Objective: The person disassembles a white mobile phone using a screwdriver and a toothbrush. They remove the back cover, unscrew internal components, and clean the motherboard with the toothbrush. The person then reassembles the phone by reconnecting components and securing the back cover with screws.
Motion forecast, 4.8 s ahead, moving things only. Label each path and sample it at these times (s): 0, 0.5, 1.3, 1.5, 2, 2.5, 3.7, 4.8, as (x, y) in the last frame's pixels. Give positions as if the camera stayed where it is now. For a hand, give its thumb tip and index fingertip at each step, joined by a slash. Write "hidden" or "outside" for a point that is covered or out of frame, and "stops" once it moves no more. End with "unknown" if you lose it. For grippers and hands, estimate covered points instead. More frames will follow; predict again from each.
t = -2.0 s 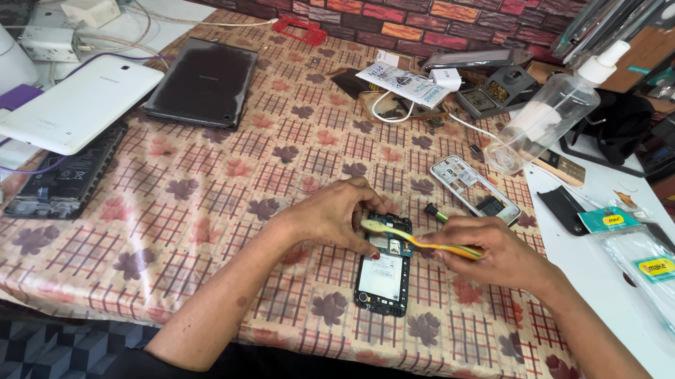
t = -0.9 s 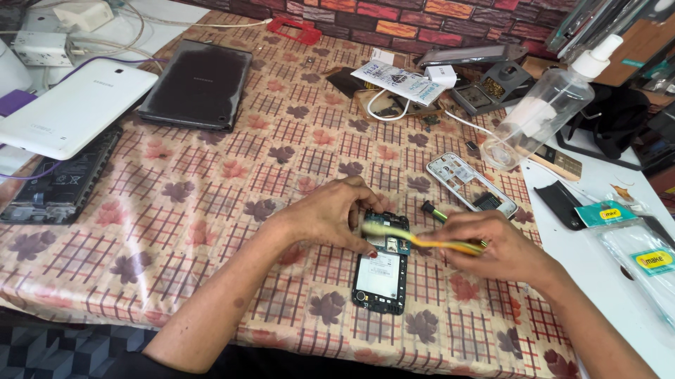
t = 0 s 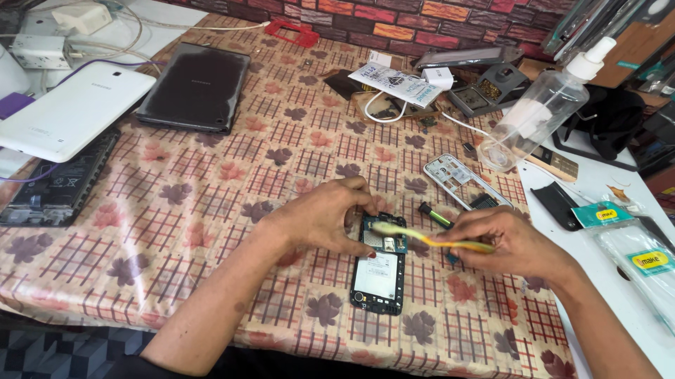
yellow-orange toothbrush: (432, 241) (437, 241) (418, 250) (447, 252) (454, 244) (460, 247) (446, 228) (442, 249)
left hand: (362, 260)/(380, 211) (362, 262)/(371, 214) (354, 258)/(375, 211) (354, 255)/(371, 213) (354, 256)/(373, 211) (355, 252)/(376, 212) (370, 225)/(376, 220) (364, 260)/(368, 228)
right hand: (460, 258)/(439, 240) (460, 256)/(442, 241) (444, 270)/(428, 254) (477, 269)/(451, 253) (485, 255)/(463, 241) (487, 255)/(467, 241) (471, 246)/(455, 227) (470, 266)/(449, 248)

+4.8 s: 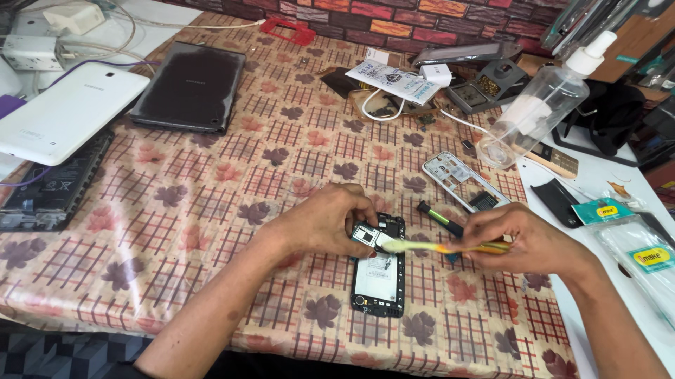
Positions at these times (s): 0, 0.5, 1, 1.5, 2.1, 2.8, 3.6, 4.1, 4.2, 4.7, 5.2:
yellow-orange toothbrush: (443, 248) (452, 253) (430, 253) (425, 257) (424, 254) (421, 269) (422, 247) (431, 237) (415, 238) (437, 235) (426, 246)
left hand: (364, 261)/(369, 228) (350, 268)/(372, 227) (357, 276)/(373, 225) (354, 276)/(373, 226) (352, 275)/(375, 225) (347, 270)/(377, 225) (358, 279)/(373, 224) (359, 277)/(373, 224) (357, 275)/(374, 226) stops
right hand: (472, 266)/(450, 248) (480, 266)/(463, 256) (459, 263)/(439, 251) (449, 268)/(435, 260) (452, 272)/(433, 260) (455, 285)/(429, 266) (446, 262)/(429, 251) (452, 255)/(432, 243) (436, 253)/(419, 245) (462, 250)/(439, 236) (447, 259)/(430, 248)

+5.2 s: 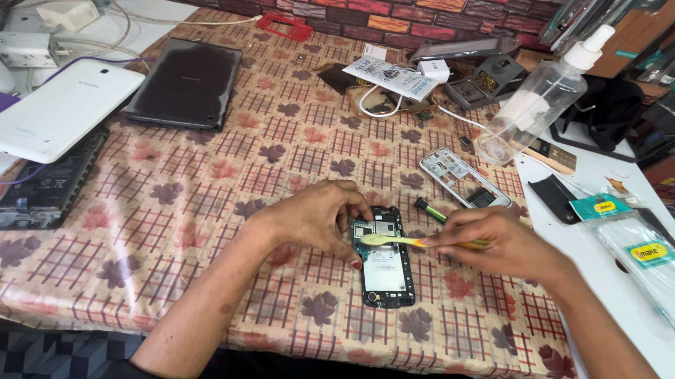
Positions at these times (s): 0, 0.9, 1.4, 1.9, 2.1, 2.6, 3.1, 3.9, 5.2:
yellow-orange toothbrush: (424, 243) (452, 241) (445, 232) (450, 197) (434, 214) (420, 225) (415, 225) (442, 198) (416, 226)
teal motherboard with metal shields: (372, 233) (374, 232) (376, 234) (378, 214) (378, 217) (376, 224) (377, 226) (338, 210) (344, 222)
left hand: (349, 273)/(364, 222) (352, 272)/(366, 222) (357, 270)/(365, 226) (362, 198)/(361, 204) (361, 201)/(363, 201) (370, 221)/(372, 206) (368, 248)/(380, 203) (322, 178)/(324, 192) (361, 273)/(371, 203)
right hand: (445, 256)/(428, 245) (478, 249)/(459, 236) (464, 243)/(450, 229) (467, 214)/(458, 198) (455, 230)/(443, 219) (440, 238)/(424, 225) (443, 229)/(430, 226) (456, 216)/(449, 197) (440, 241)/(425, 230)

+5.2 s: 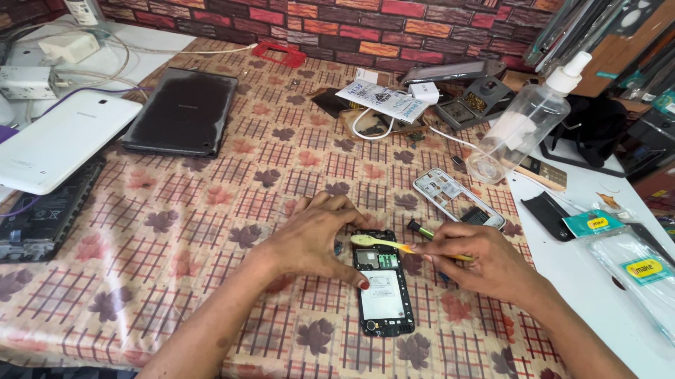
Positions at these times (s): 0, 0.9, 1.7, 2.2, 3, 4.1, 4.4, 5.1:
yellow-orange toothbrush: (411, 249) (417, 248) (429, 243) (425, 246) (433, 237) (424, 262) (415, 250) (409, 297)
left hand: (357, 299)/(366, 227) (357, 300)/(359, 226) (354, 297)/(359, 231) (358, 294)/(360, 231) (351, 297)/(355, 234) (353, 304)/(359, 236) (347, 269)/(365, 237) (356, 259)/(359, 239)
right hand: (435, 264)/(420, 254) (440, 259)/(424, 251) (457, 256)/(440, 243) (450, 255)/(438, 247) (456, 253)/(441, 239) (451, 270)/(434, 259) (441, 263)/(426, 256) (438, 297)/(427, 294)

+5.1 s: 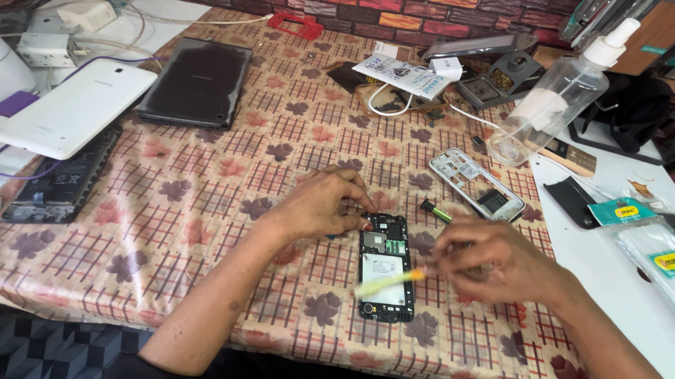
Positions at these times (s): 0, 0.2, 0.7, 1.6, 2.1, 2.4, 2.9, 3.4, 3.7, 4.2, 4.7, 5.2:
yellow-orange toothbrush: (418, 275) (413, 255) (417, 286) (459, 247) (454, 228) (450, 228) (467, 190) (482, 175) (473, 179) (481, 183) stops
black and green screwdriver: (441, 214) (441, 214) (441, 214) (441, 214) (441, 214) (441, 214) (441, 214) (441, 214) (441, 214) (496, 170) (471, 198) (444, 207)
left hand: (365, 234)/(369, 214) (365, 235)/(368, 214) (366, 236)/(367, 215) (365, 237)/(367, 216) (363, 237)/(365, 218) (364, 224)/(364, 216) (354, 198)/(358, 201) (333, 188)/(330, 185) (344, 194)/(340, 189) (355, 197)/(352, 193) (353, 205)/(353, 199) (378, 291)/(395, 232)
right hand: (447, 276)/(436, 272) (440, 270)/(431, 267) (444, 293)/(430, 287) (480, 260)/(466, 248) (478, 247)/(461, 233) (472, 245)/(456, 231) (481, 208)/(470, 192) (497, 196)/(487, 173) (466, 207)/(464, 189) (498, 181)/(502, 177) (465, 211)/(451, 184) (443, 239)/(445, 228)

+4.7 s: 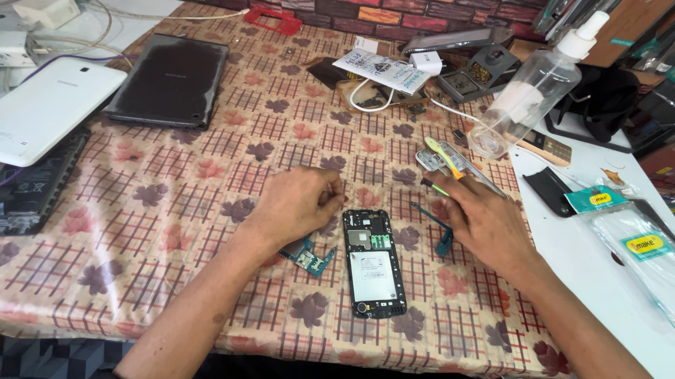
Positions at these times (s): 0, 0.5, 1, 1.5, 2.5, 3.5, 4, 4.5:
black and green screwdriver: (447, 195) (421, 205) stops
narrow L-shaped teal circuit board: (444, 234) (435, 234) (446, 277) (439, 278) (421, 245) (401, 286) stops
left hand: (336, 203)/(336, 197) (363, 289)/(380, 229) (375, 253)/(375, 214) (375, 253)/(371, 215) (376, 250)/(373, 216) stops
right hand: (448, 205)/(433, 179) (427, 234)/(429, 222) (425, 247)/(427, 236) (410, 254)/(409, 246) (407, 250)/(410, 236) (407, 263)/(395, 239) (404, 256)/(397, 240) (414, 313)/(386, 235)

